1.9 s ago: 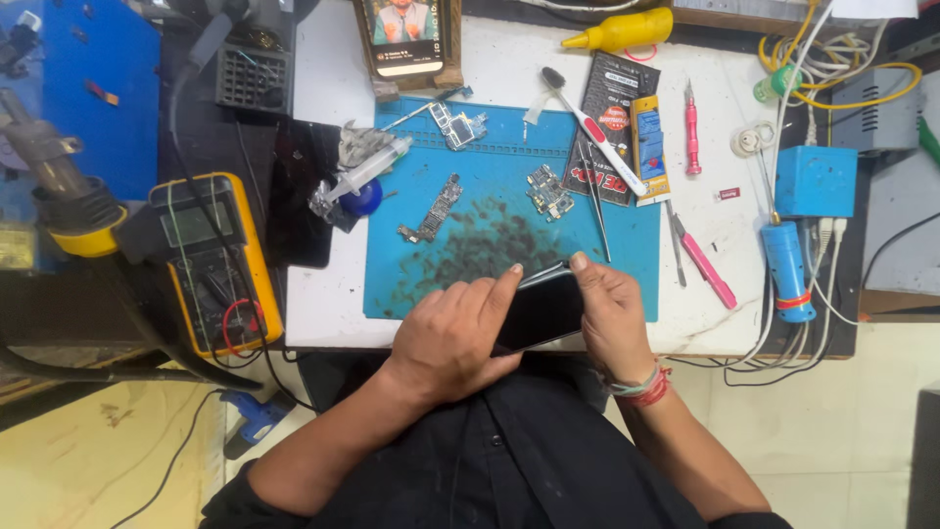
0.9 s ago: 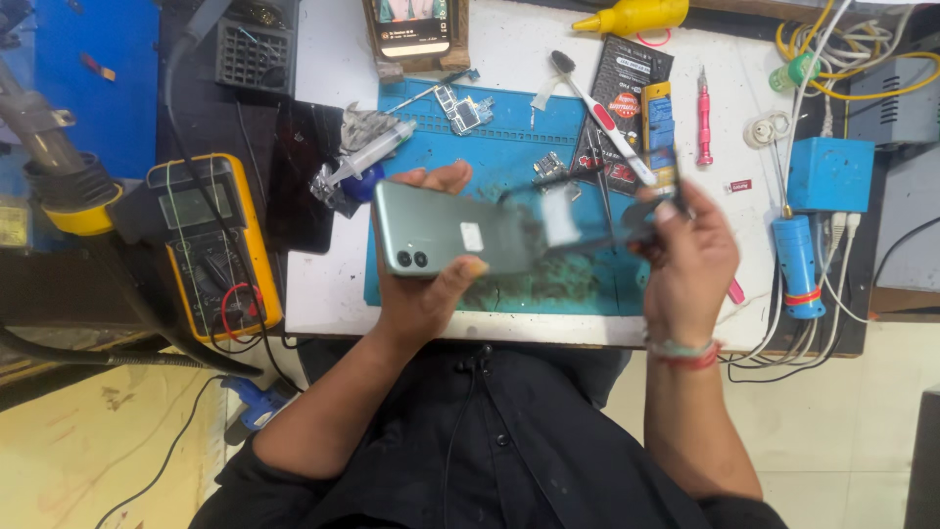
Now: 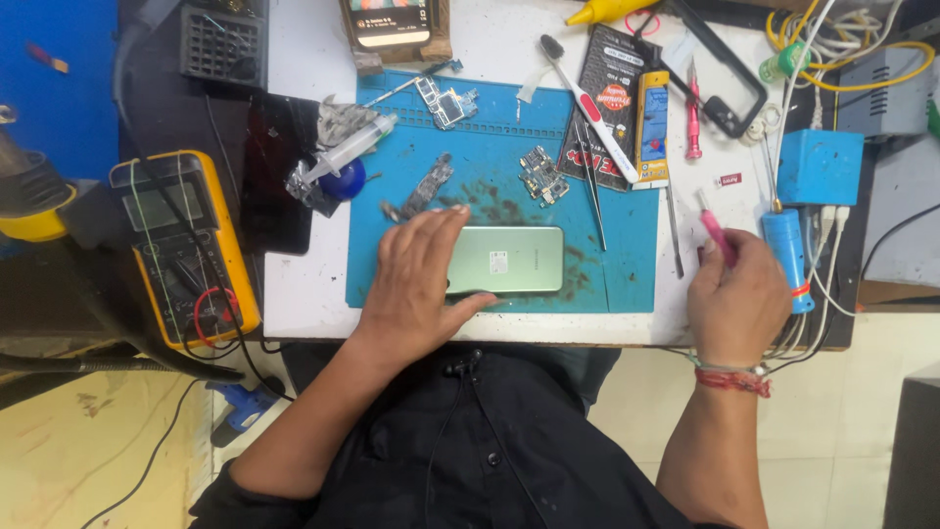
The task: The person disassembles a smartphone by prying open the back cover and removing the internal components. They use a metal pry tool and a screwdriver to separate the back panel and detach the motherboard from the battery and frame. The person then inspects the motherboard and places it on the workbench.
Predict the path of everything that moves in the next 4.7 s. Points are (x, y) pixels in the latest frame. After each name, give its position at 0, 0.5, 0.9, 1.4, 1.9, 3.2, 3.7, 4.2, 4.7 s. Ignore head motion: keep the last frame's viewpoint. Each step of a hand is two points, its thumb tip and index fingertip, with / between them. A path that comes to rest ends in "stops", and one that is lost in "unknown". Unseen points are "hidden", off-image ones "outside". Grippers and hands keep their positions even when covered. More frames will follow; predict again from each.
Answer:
green smartphone: (489, 260) (481, 238) (476, 241) (476, 241) (484, 240) (501, 288) (494, 292) (488, 301) (486, 319)
pink utility knife: (717, 235) (622, 234) (529, 320) (532, 319) (621, 245) (567, 220) stops
left hand: (492, 302)/(462, 210) (482, 284)/(450, 200) (484, 324)/(487, 314) (488, 320)/(495, 312) (505, 281)/(496, 198) (471, 281)/(507, 276) (476, 280)/(509, 286) (543, 340)/(483, 253) (507, 399)/(498, 291)
right hand: (712, 242)/(725, 240) (621, 252)/(621, 237) (521, 329)/(534, 321) (534, 332)/(539, 314) (629, 272)/(630, 257) (565, 313)/(580, 279) (552, 307)/(556, 299) (494, 353)/(520, 333) (469, 401)/(489, 371)

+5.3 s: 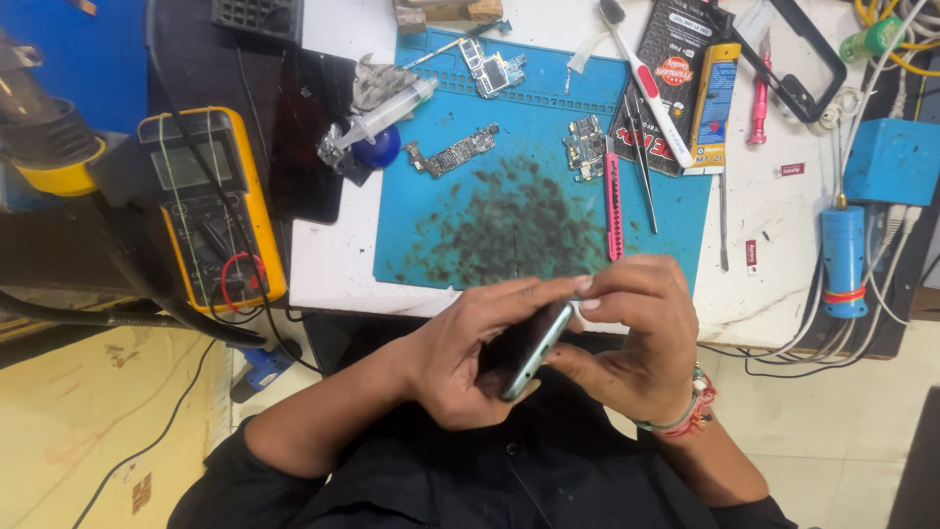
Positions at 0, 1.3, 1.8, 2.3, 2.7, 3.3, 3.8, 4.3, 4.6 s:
green smartphone: (529, 347) (535, 367) (538, 337) (539, 303) (541, 244) (538, 214) (524, 302) (531, 325) (515, 309)
left hand: (522, 384)/(576, 280) (520, 404)/(593, 320) (518, 376)/(591, 300) (530, 341)/(588, 286) (538, 277)/(549, 244) (546, 250)/(529, 227) (533, 243)/(565, 232) (501, 262)/(542, 258) (531, 283)/(544, 239)
right hand: (539, 350)/(591, 303) (572, 364)/(612, 331) (566, 356)/(593, 347) (580, 323)/(595, 312) (583, 253)/(594, 247) (586, 231)/(573, 214) (593, 260)/(583, 249) (553, 408)/(528, 381) (556, 368)/(533, 354)

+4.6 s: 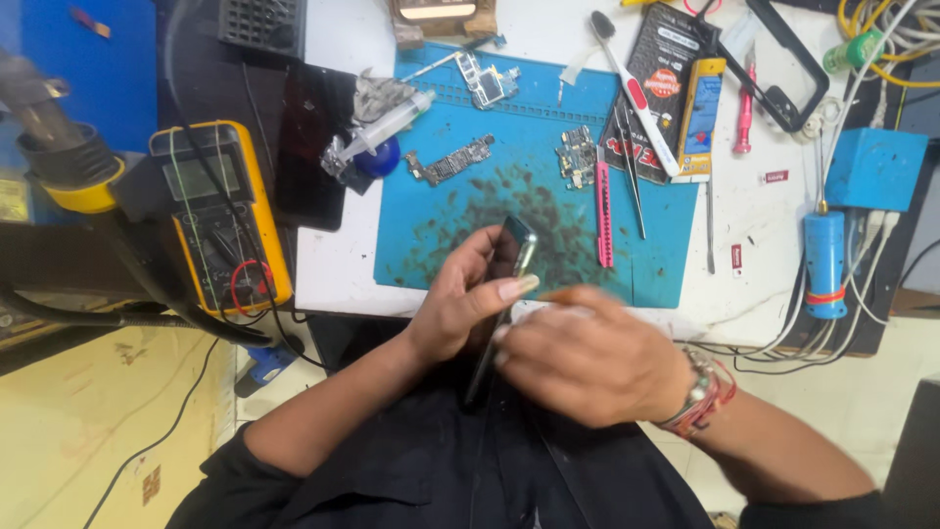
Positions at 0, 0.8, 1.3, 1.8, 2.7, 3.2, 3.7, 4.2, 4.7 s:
green smartphone: (496, 312) (499, 289) (512, 309) (524, 313) (514, 313) (514, 319) (529, 320) (541, 319) (532, 299)
thin metal pry tool: (709, 225) (710, 182) (733, 249) (715, 273) (639, 328) (628, 346) (641, 359) (684, 206) (678, 123)
left hand: (513, 287)/(525, 245) (445, 230)/(542, 233) (440, 275)/(572, 280) (468, 282)/(572, 314) (475, 256)/(559, 314) (484, 259)/(546, 337) (504, 257)/(559, 327) (512, 255)/(577, 331) (541, 337)/(586, 290)
right hand: (534, 366)/(511, 353) (705, 222)/(729, 205) (685, 254)/(682, 251) (645, 276)/(644, 269) (561, 301)/(561, 293) (555, 288)/(549, 289) (565, 287)/(559, 287) (587, 266)/(583, 264) (668, 150)/(687, 153)

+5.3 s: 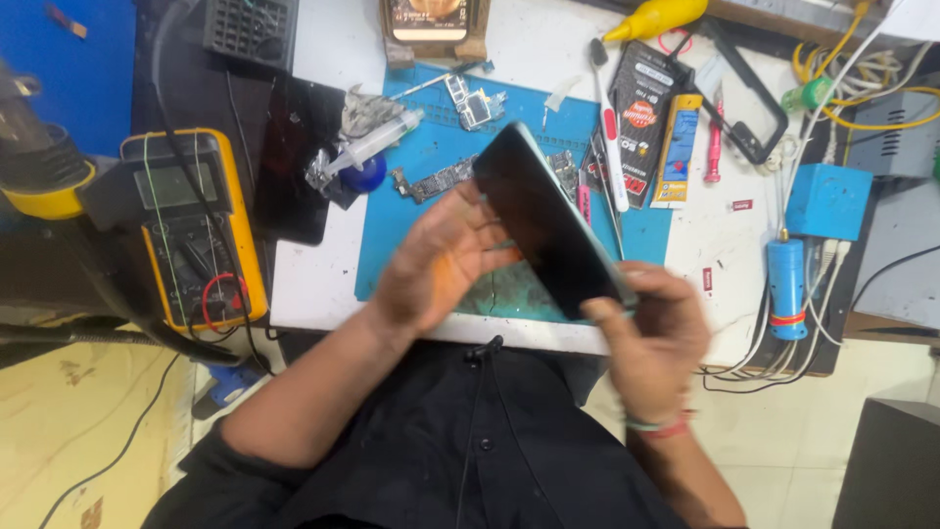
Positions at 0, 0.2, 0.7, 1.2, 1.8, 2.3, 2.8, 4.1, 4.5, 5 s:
green smartphone: (551, 223) (511, 240) (500, 238) (499, 236) (498, 247) (497, 246) (500, 234) (517, 254) stops
left hand: (456, 225)/(506, 178) (535, 259)/(507, 179) (537, 266)/(480, 164) (528, 274)/(482, 172) (485, 225)/(493, 187) (485, 222)/(489, 178) (510, 269)/(487, 169) (539, 317)/(480, 185) (540, 313)/(483, 185) (539, 311)/(492, 178)
right hand: (596, 303)/(633, 280) (530, 331)/(547, 298) (537, 320)/(565, 264) (527, 301)/(558, 272) (524, 268)/(525, 240) (535, 286)/(536, 242) (534, 299)/(555, 245) (546, 194)/(539, 173) (549, 193)/(549, 163) (539, 159)/(532, 149)

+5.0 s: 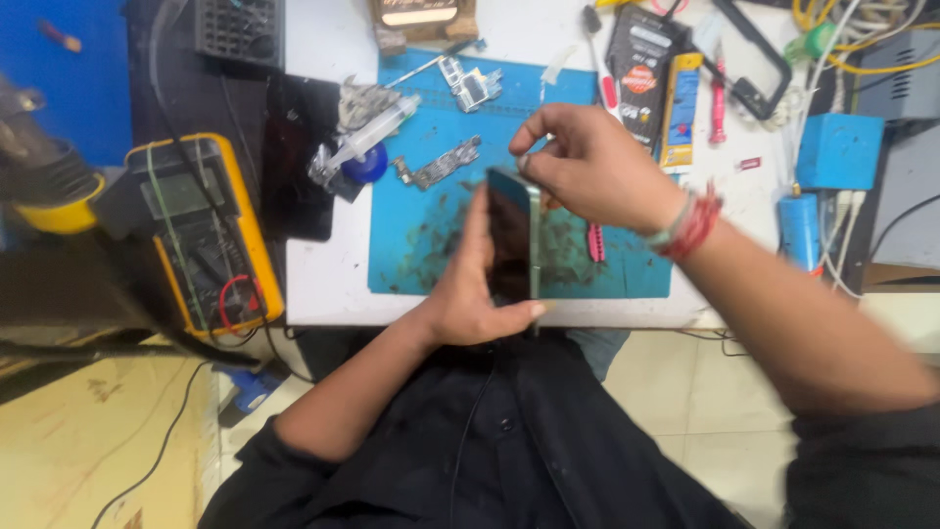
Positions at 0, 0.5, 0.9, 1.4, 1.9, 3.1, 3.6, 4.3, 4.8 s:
green smartphone: (513, 250) (488, 238) (487, 232) (486, 235) (488, 234) (522, 328) (522, 325) (519, 274) (488, 292)
pink utility knife: (595, 240) (595, 240) (595, 240) (595, 240) (595, 240) (595, 240) (595, 240) (623, 205) (651, 271)
left hand: (538, 309)/(483, 177) (528, 288)/(449, 172) (528, 275)/(452, 168) (526, 279)/(449, 175) (522, 274)/(455, 171) (484, 406)/(542, 227) (480, 402)/(548, 241) (467, 285)/(495, 256) (476, 247)/(486, 238)
right hand: (529, 155)/(522, 145) (597, 229)/(605, 212) (551, 309)/(558, 259) (544, 301)/(559, 278) (542, 300)/(558, 276) (541, 318)/(564, 260) (559, 299)/(581, 250) (611, 220)/(629, 214) (620, 256)/(618, 261)

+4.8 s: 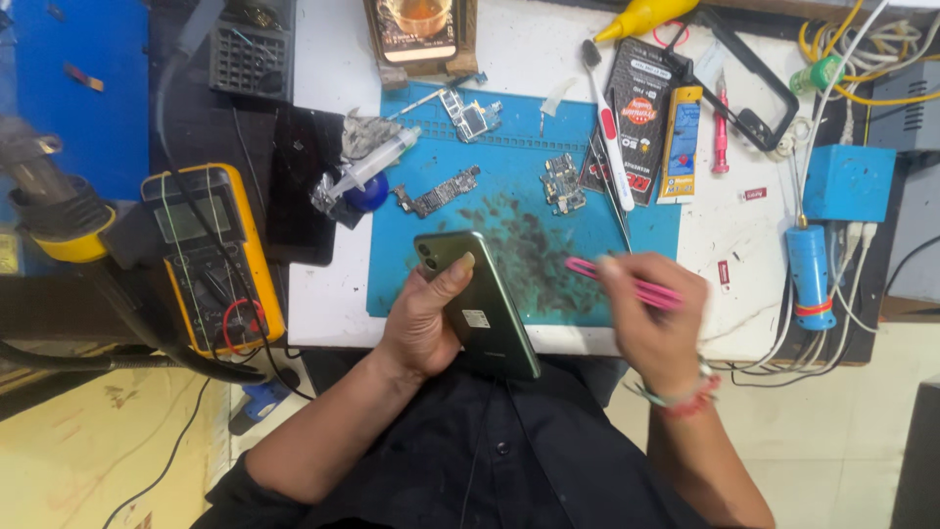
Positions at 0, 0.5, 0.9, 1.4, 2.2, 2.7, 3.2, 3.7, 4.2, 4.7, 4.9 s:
green smartphone: (477, 306) (488, 324) (490, 323) (491, 321) (494, 307) (487, 291) (478, 264) (478, 264) (447, 258) (478, 283) (479, 283)
pink utility knife: (626, 284) (605, 310) (604, 315) (609, 317) (554, 253) (543, 200) (531, 169) (533, 172) (530, 156) (557, 127) (557, 127)
small SIM card tray: hidden hidden hidden hidden hidden hidden (510, 199) (517, 200) (508, 165) stops
left hand: (464, 262)/(474, 253) (475, 274)/(492, 264) (483, 276)/(501, 269) (489, 283)/(502, 276) (491, 253)/(513, 255) (489, 238)/(507, 237) (475, 210)/(492, 203) (479, 208)/(494, 203) (412, 220)/(452, 197) (401, 200)/(468, 206) (401, 198)/(465, 206)
right hand: (609, 268)/(608, 273) (549, 295)/(537, 265) (545, 294)/(537, 269) (546, 294)/(537, 276) (526, 275)/(539, 247) (523, 243)/(535, 223) (516, 203)/(512, 194) (536, 200)/(518, 188) (530, 170)/(532, 152) (474, 266)/(478, 246) (486, 265)/(482, 247)

